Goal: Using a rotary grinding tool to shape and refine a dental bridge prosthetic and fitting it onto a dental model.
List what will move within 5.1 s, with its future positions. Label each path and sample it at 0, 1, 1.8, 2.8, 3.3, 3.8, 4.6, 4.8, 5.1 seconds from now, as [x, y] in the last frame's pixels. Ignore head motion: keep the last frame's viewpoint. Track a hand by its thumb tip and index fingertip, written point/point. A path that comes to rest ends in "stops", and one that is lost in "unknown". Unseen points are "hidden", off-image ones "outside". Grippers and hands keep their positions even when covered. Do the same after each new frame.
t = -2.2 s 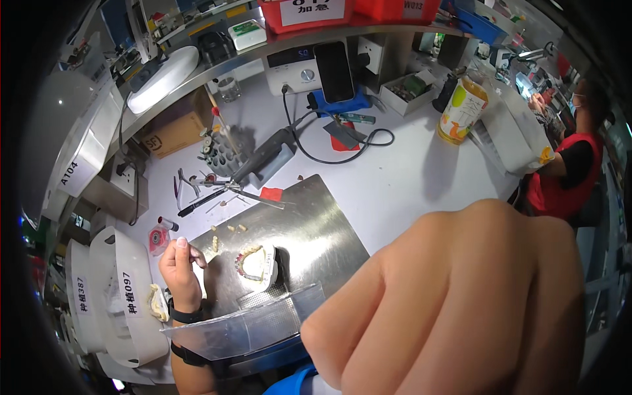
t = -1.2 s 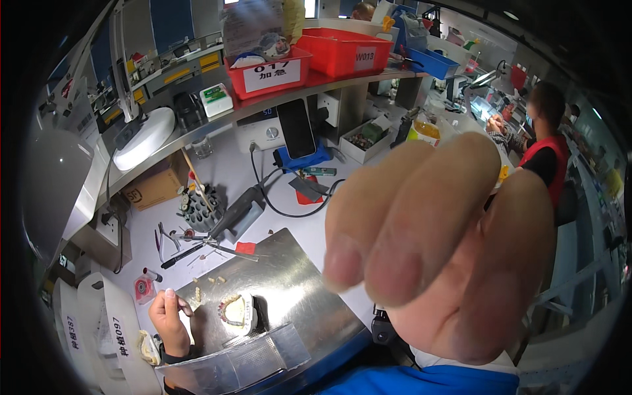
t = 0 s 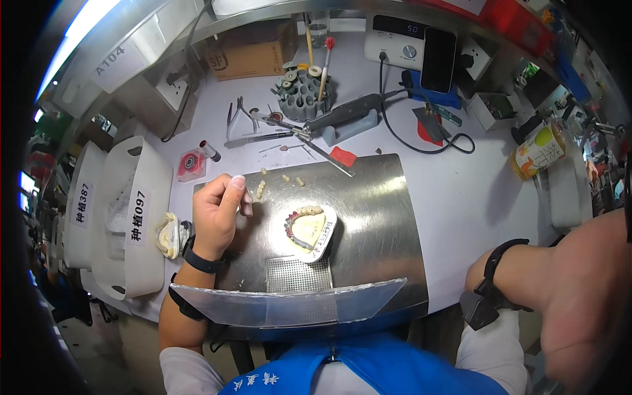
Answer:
ivory dental bridge: [310, 210] [310, 210] hidden hidden hidden hidden [312, 219] [313, 217] [316, 224]
dental model with red-marked metal framework: [310, 231] [310, 231] [305, 236] hidden hidden [294, 238] [317, 242] [316, 240] [320, 246]
left hand: [237, 179]/[241, 201] [279, 217]/[281, 190] [300, 266]/[292, 214] [305, 230]/[304, 197] [327, 219]/[326, 197] [306, 219]/[301, 206] [308, 223]/[307, 218] [307, 221]/[305, 217] [311, 227]/[308, 224]
right hand: [612, 233]/[618, 189] [517, 142]/[486, 70] [315, 214]/[307, 211] [295, 210]/[296, 209] [291, 214]/[290, 209] [304, 214]/[301, 217] [326, 209]/[319, 212] [327, 208]/[321, 212] [331, 213]/[323, 216]

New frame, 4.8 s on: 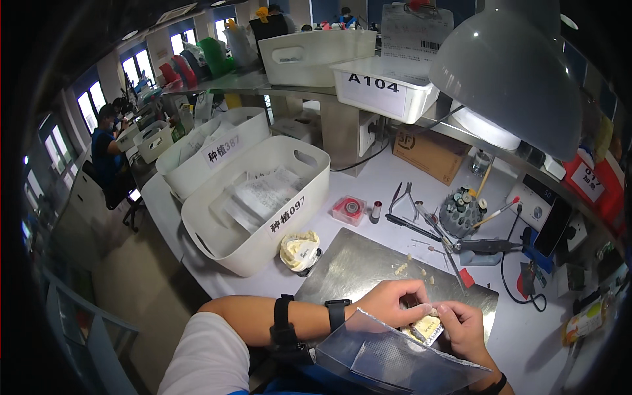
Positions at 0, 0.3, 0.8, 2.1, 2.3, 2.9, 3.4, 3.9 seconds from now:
ivory dental bridge: [433, 312] [434, 317] [432, 311] [430, 312] [431, 312] [430, 312] [435, 304] [438, 299]
dental model with red-marked metal framework: [425, 329] [425, 334] [422, 327] [422, 329] [424, 328] [425, 324] [428, 318] [431, 314]
left hand: [428, 312]/[425, 309] [429, 318]/[425, 315] [421, 312]/[420, 307] [419, 315]/[426, 303] [418, 315]/[422, 306] [415, 354]/[430, 305] [410, 354]/[437, 290] [415, 344]/[437, 285]
right hand: [442, 310]/[432, 311] [443, 315]/[432, 315] [442, 310]/[431, 307] [443, 318]/[440, 307] [440, 319]/[440, 310] [437, 321]/[436, 313] [445, 313]/[443, 304] [444, 307]/[442, 298]

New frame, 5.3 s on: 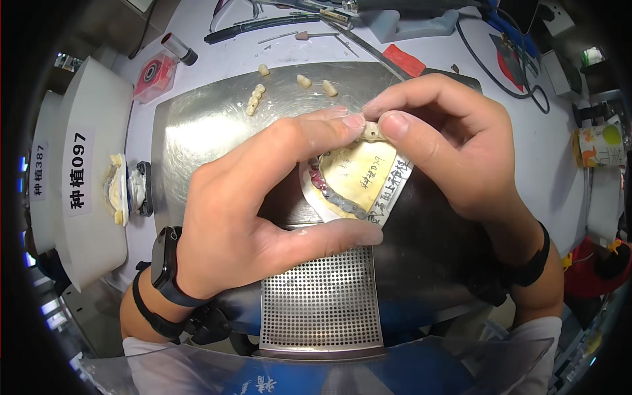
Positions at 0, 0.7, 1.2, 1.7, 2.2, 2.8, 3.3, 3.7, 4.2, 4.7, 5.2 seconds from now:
ivory dental bridge: [368, 131] [366, 133] [367, 133] [368, 133] [368, 133] [365, 132] [343, 154] [343, 160] [344, 167] [294, 161] [313, 149]
dental model with red-marked metal framework: [355, 176] [356, 176] [357, 175] [357, 175] [358, 175] [355, 178] [356, 202] stops
black rotary grinding handpiece: [405, 3] [405, 3] [405, 3] [405, 3] [405, 3] [405, 3] [405, 3] [405, 3] [405, 3] [405, 3] [547, 66]

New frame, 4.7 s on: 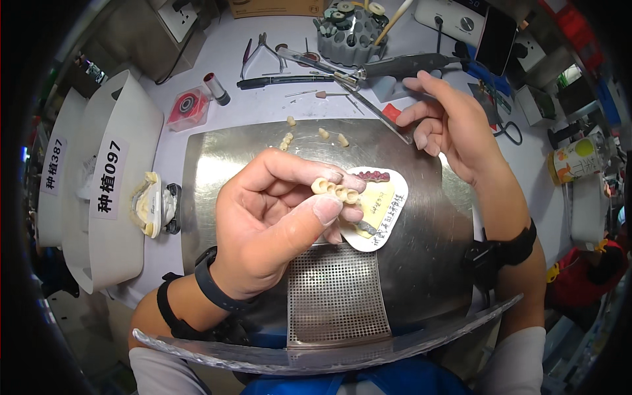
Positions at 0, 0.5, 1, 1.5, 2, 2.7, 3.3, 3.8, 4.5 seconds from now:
ivory dental bridge: [335, 191] [342, 184] [352, 194] [359, 205] stops
black rotary grinding handpiece: [405, 66] [489, 122] [476, 233] [467, 240] [468, 236] [467, 236] [470, 235] stops
left hand: [321, 203]/[326, 170] [326, 186]/[341, 157] [335, 193]/[349, 166] [350, 208]/[360, 180] [352, 211]/[360, 185] unknown
right hand: [423, 77]/[406, 94] [483, 101]/[462, 92] [425, 267]/[441, 218] [420, 268]/[433, 214] [421, 256]/[429, 206] [425, 258]/[428, 207] [416, 251]/[426, 209] [412, 252]/[423, 206] [427, 248]/[437, 204]

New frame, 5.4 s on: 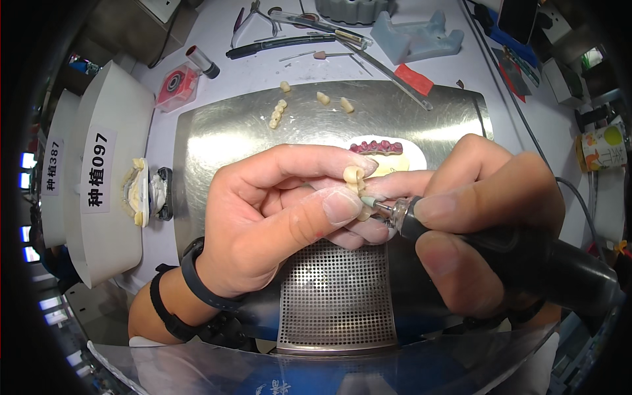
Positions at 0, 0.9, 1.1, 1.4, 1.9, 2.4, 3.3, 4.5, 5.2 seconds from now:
black rotary grinding handpiece: [509, 251] [483, 251] [503, 257] [501, 263] [504, 258] [504, 250] [507, 257] [505, 258] [466, 27]
left hand: [344, 200]/[356, 163] [338, 201]/[351, 164] [344, 203]/[357, 163] [341, 208]/[355, 166] [343, 207]/[354, 164] [343, 202]/[351, 159] [347, 210]/[349, 161] [341, 198]/[344, 157] [297, 155]/[299, 141]
right hand: [426, 255]/[445, 194] [399, 268]/[424, 208] [418, 263]/[445, 201] [402, 251]/[420, 203] [414, 259]/[439, 200] [418, 261]/[441, 194] [408, 247]/[429, 200] [411, 256]/[433, 203] [461, 17]/[450, 41]

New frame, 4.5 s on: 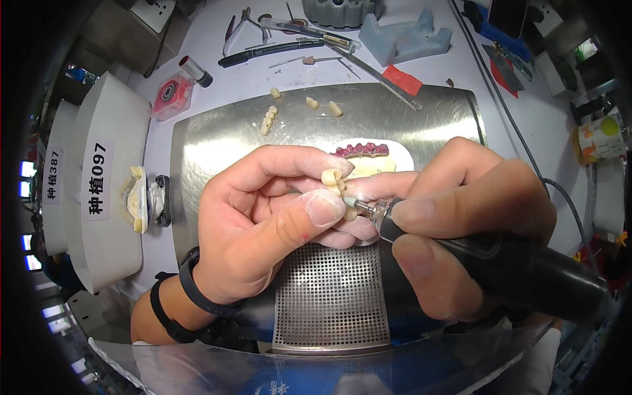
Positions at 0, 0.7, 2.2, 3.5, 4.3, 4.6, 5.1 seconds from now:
ivory dental bridge: [339, 191] hidden [370, 150] stops
dental model with red-marked metal framework: [374, 166] [374, 166] [365, 190] [359, 195] stops
black rotary grinding handpiece: [494, 260] [458, 25] [404, 21] stops
left hand: [332, 200]/[337, 160] [292, 159]/[293, 145] [359, 232]/[354, 126] [354, 243]/[350, 147] [356, 232]/[352, 143] stops
right hand: [403, 257]/[423, 204] [454, 15]/[444, 40] [397, 154]/[384, 128] [397, 144]/[362, 143] stops

